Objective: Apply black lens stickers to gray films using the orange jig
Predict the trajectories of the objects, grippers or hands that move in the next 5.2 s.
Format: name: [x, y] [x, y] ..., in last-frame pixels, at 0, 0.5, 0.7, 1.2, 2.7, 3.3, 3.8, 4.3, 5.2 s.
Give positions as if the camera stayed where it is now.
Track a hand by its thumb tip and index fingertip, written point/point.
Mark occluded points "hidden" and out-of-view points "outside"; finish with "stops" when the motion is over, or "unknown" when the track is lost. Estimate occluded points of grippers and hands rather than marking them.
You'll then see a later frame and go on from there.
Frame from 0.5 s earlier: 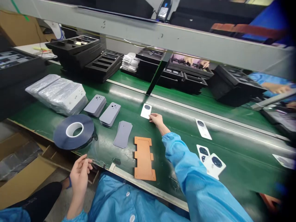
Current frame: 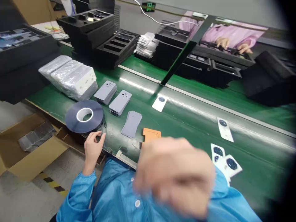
gray phone film with white reverse: [160, 102] [160, 102] [160, 104] [157, 103] [174, 106] stops
round black lens sticker: hidden hidden hidden hidden [101, 133] [155, 143] [154, 137] stops
left hand: [102, 134]/[101, 133] [94, 137]/[92, 142] [97, 140]/[96, 143] [104, 146]/[104, 150] [98, 134]/[97, 134] [149, 142]/[148, 142] [146, 142]/[149, 139] stops

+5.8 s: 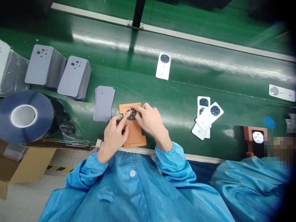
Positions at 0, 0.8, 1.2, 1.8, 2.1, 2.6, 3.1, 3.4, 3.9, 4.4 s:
gray phone film with white reverse: hidden hidden hidden [96, 104] [94, 105] [125, 121] [146, 131] [147, 131] [139, 126] [135, 120]
left hand: [126, 126]/[127, 118] [93, 131]/[93, 127] [54, 136]/[57, 130] [61, 133]/[54, 128] [92, 122]/[93, 119] [125, 133]/[124, 130] [129, 137]/[129, 131] [130, 138]/[128, 124] [132, 144]/[139, 133] [131, 144]/[136, 135]

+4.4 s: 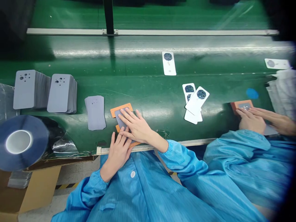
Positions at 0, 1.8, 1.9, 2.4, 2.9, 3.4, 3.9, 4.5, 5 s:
gray phone film with white reverse: [124, 121] [101, 66] [101, 65] [127, 69] stops
round black lens sticker: hidden hidden hidden [74, 133] [73, 138] [71, 158] [100, 141] [123, 117] [122, 116]
dark blue roll of lens stickers: [19, 142] [19, 142] [19, 142] [15, 146] [18, 148] [25, 143] stops
left hand: [130, 145]/[133, 135] [50, 167]/[47, 161] [55, 163]/[58, 156] [81, 138]/[82, 133] [77, 143]/[75, 138] [74, 151]/[75, 150] [92, 143]/[94, 147] [115, 128]/[117, 123] [119, 128]/[119, 120]
right hand: [120, 132]/[118, 116] [113, 69]/[115, 69] [114, 69]/[116, 69] [82, 129]/[86, 132] [85, 139]/[80, 142] [89, 144]/[84, 145] [101, 134]/[101, 133] [128, 113]/[124, 112] [127, 112]/[123, 112]

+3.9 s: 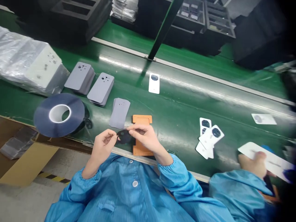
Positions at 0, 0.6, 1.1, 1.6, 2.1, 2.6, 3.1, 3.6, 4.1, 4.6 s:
gray phone film with white reverse: hidden hidden hidden hidden hidden hidden hidden hidden [121, 113] [114, 112]
round black lens sticker: [124, 136] [144, 125] stops
left hand: [117, 135]/[117, 139] [135, 131]/[137, 127] [137, 132]/[139, 126] [137, 132]/[139, 128] [138, 135]/[139, 127] [137, 135]/[138, 128] [138, 135]/[140, 127] [137, 134]/[139, 126] [137, 136]/[138, 128] [113, 122]/[103, 115]
right hand: [128, 131]/[125, 130] [150, 122]/[146, 121] [149, 122]/[145, 120] [148, 123]/[143, 120] [150, 124]/[144, 120] [151, 123]/[144, 120] [151, 124]/[143, 120] [150, 123]/[144, 119] [152, 123]/[147, 121] [151, 125]/[147, 123]

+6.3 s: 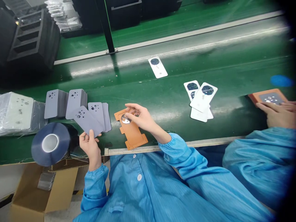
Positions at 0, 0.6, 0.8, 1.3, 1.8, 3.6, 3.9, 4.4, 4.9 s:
gray phone film with white reverse: [88, 121] [124, 129] [128, 128] [131, 129] [134, 128] hidden [131, 73] stops
left hand: [92, 129]/[88, 133] [130, 139]/[127, 142] [130, 139]/[124, 133] [134, 148]/[136, 137] [133, 148]/[135, 138] [82, 152]/[84, 153] [94, 146]/[98, 146] [78, 152]/[80, 149] [84, 151]/[85, 148]
right hand: [126, 114]/[124, 107] [131, 123]/[123, 109] [133, 125]/[125, 111] [134, 122]/[127, 111] [126, 132]/[122, 122] unknown

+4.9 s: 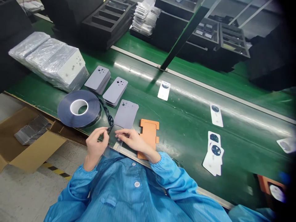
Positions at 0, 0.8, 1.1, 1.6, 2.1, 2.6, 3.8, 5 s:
gray phone film with white reverse: [123, 113] [123, 113] [123, 113] [123, 113] [123, 113] [124, 112] [153, 140] [151, 138]
round black lens sticker: [110, 129] [153, 129] [151, 128] [150, 129] [151, 129] [150, 129] hidden hidden
left hand: [106, 132]/[108, 131] [144, 133]/[146, 131] [145, 135]/[147, 130] [146, 135]/[147, 129] [146, 135]/[147, 131] [123, 120]/[116, 114] [147, 158]/[156, 149] [146, 155]/[152, 147]
right hand: [118, 136]/[114, 134] [158, 128]/[155, 125] [156, 129]/[153, 125] [156, 129]/[153, 124] [158, 130]/[154, 125] [165, 133]/[162, 128] [160, 130]/[156, 122] [149, 141]/[155, 129]

